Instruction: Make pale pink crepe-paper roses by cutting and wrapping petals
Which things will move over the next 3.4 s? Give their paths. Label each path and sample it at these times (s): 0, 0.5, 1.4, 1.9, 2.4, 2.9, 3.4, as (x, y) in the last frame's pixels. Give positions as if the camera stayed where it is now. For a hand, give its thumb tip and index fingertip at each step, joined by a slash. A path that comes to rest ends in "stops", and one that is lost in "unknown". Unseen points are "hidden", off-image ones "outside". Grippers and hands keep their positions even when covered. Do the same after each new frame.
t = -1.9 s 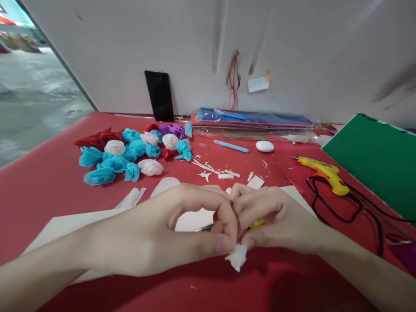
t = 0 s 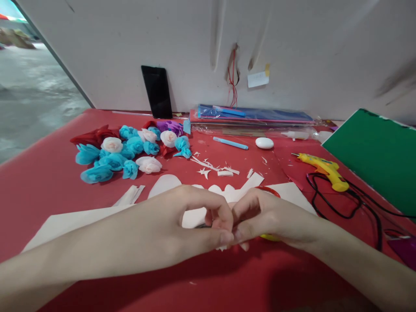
pale pink crepe-paper rose: (222, 247) (232, 235) (249, 211) (245, 214) (245, 211) (241, 210) (239, 209)
left hand: (233, 233)/(222, 245) (237, 209)/(241, 238) (230, 187)/(228, 206) (237, 201)/(229, 217) (217, 201)/(229, 220) (219, 208)/(228, 221) (208, 211)/(229, 221)
right hand: (227, 245)/(226, 246) (231, 243)/(232, 240) (233, 221)/(244, 224) (232, 219)/(232, 224) (235, 219)/(232, 223) (231, 216)/(232, 222) (230, 213)/(232, 223)

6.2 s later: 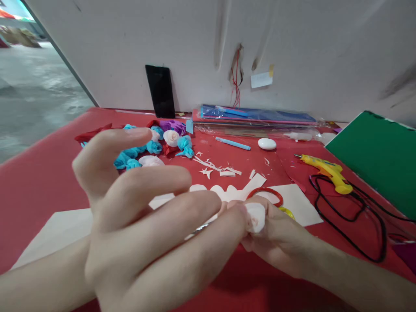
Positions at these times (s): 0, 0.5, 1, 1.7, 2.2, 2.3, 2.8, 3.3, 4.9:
pale pink crepe-paper rose: (255, 218) (261, 229) (247, 242) (249, 250) (243, 243) (240, 240) (234, 247) (234, 247) (248, 165)
right hand: (246, 226)/(250, 229) (242, 229)/(249, 232) (245, 238)/(232, 239) (247, 258)/(238, 242) (243, 251)/(240, 239) (241, 251)/(236, 239) (237, 256)/(231, 249) (240, 257)/(233, 251) (246, 163)/(236, 163)

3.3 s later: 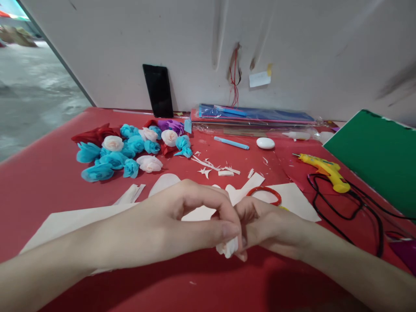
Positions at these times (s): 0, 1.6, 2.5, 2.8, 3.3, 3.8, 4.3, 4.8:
pale pink crepe-paper rose: (229, 247) (246, 164) (245, 194) (242, 198) (240, 203) (240, 204) (239, 204) (257, 203)
pale pink crepe-paper petal: hidden hidden (219, 192) (219, 192) (219, 192) (218, 189) (217, 186) (232, 174)
left hand: (238, 227)/(233, 263) (217, 205)/(222, 194) (221, 192)/(222, 183) stops
right hand: (236, 257)/(229, 251) (243, 163)/(234, 163) (248, 208)/(248, 212) (245, 208)/(245, 216) (243, 211)/(244, 218) (243, 210)/(243, 217) (243, 211)/(244, 216) (255, 202)/(256, 206)

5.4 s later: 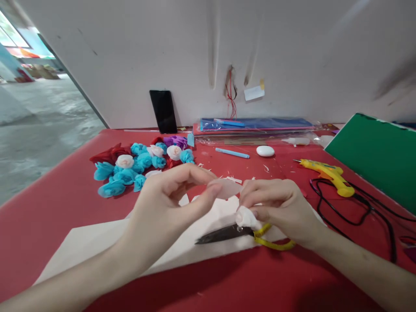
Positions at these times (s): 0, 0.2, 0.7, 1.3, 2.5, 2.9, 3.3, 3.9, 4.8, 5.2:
pale pink crepe-paper rose: (246, 218) (243, 214) (245, 210) (244, 212) (244, 211) (239, 207) (232, 194) (236, 189) (231, 198) (230, 202)
pale pink crepe-paper petal: (225, 188) (230, 200) (234, 197) (232, 199) (233, 201) (232, 196) (227, 187) (229, 189) (231, 199) (231, 202)
left hand: (220, 186)/(220, 197) (231, 199)/(225, 211) (233, 201)/(236, 199) (237, 214)/(238, 203) (234, 213)/(240, 204) (234, 212)/(239, 202) (231, 202)/(230, 193) (234, 201)/(240, 182) (237, 214)/(241, 230) (230, 210)/(234, 221)
right hand: (236, 218)/(240, 221) (233, 218)/(235, 221) (239, 215)/(240, 214) (231, 226)/(242, 221) (232, 218)/(234, 223) (228, 214)/(231, 210) (225, 211)/(230, 212) (235, 199)/(242, 212) (232, 213)/(242, 230) (217, 233)/(228, 230)

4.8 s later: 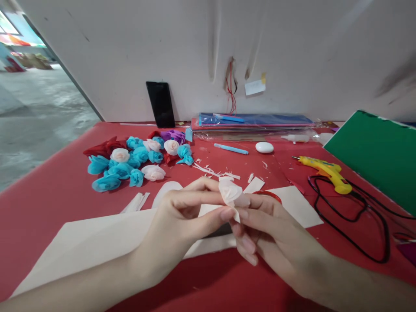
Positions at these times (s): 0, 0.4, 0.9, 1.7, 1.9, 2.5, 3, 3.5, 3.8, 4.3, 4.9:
pale pink crepe-paper rose: (230, 192) (229, 197) (231, 194) (228, 201) (227, 201) (225, 207) (222, 214) (226, 215) (223, 212) (224, 206) (232, 204)
pale pink crepe-paper petal: (229, 193) (230, 197) (231, 195) (228, 203) (227, 204) (225, 208) (222, 214) (226, 215) (223, 212) (224, 206) hidden
left hand: (236, 209)/(240, 226) (228, 205)/(233, 216) (237, 206)/(246, 212) (242, 215)/(242, 232) (241, 217)/(242, 227) (242, 218)/(240, 227) (243, 232)/(244, 243) (243, 230)/(242, 231) (243, 225)/(238, 223) (237, 212)/(220, 217) (228, 193)/(235, 202)
right hand: (231, 208)/(240, 226) (214, 228)/(226, 226) (227, 208)/(236, 228) (229, 216)/(236, 229) (229, 215)/(232, 229) (225, 222)/(231, 251) (223, 230)/(241, 264) (240, 222)/(236, 251) (235, 223)/(240, 266) (235, 216)/(233, 245) (231, 207)/(248, 227)

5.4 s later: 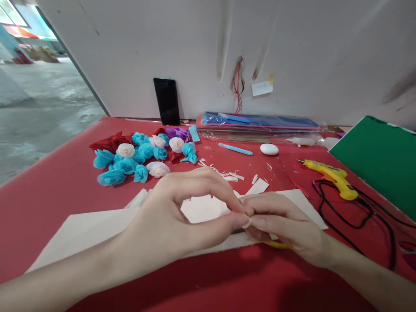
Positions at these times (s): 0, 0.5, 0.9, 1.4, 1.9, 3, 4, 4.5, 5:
pale pink crepe-paper rose: (246, 222) (245, 237) (243, 246) (264, 229) (251, 214) (250, 210) (242, 211) (245, 218) (258, 221)
left hand: (248, 213)/(249, 220) (245, 218)/(244, 234) (241, 224)/(242, 243) (233, 201)/(251, 208) (242, 210)/(239, 217) (240, 208)/(239, 226) unknown
right hand: (241, 222)/(266, 240) (245, 228)/(267, 249) (248, 234)/(259, 264) (258, 237)/(284, 253) (254, 229)/(265, 242) (254, 224)/(269, 241) (246, 226)/(261, 245) (252, 236)/(267, 259) (260, 233)/(268, 258)

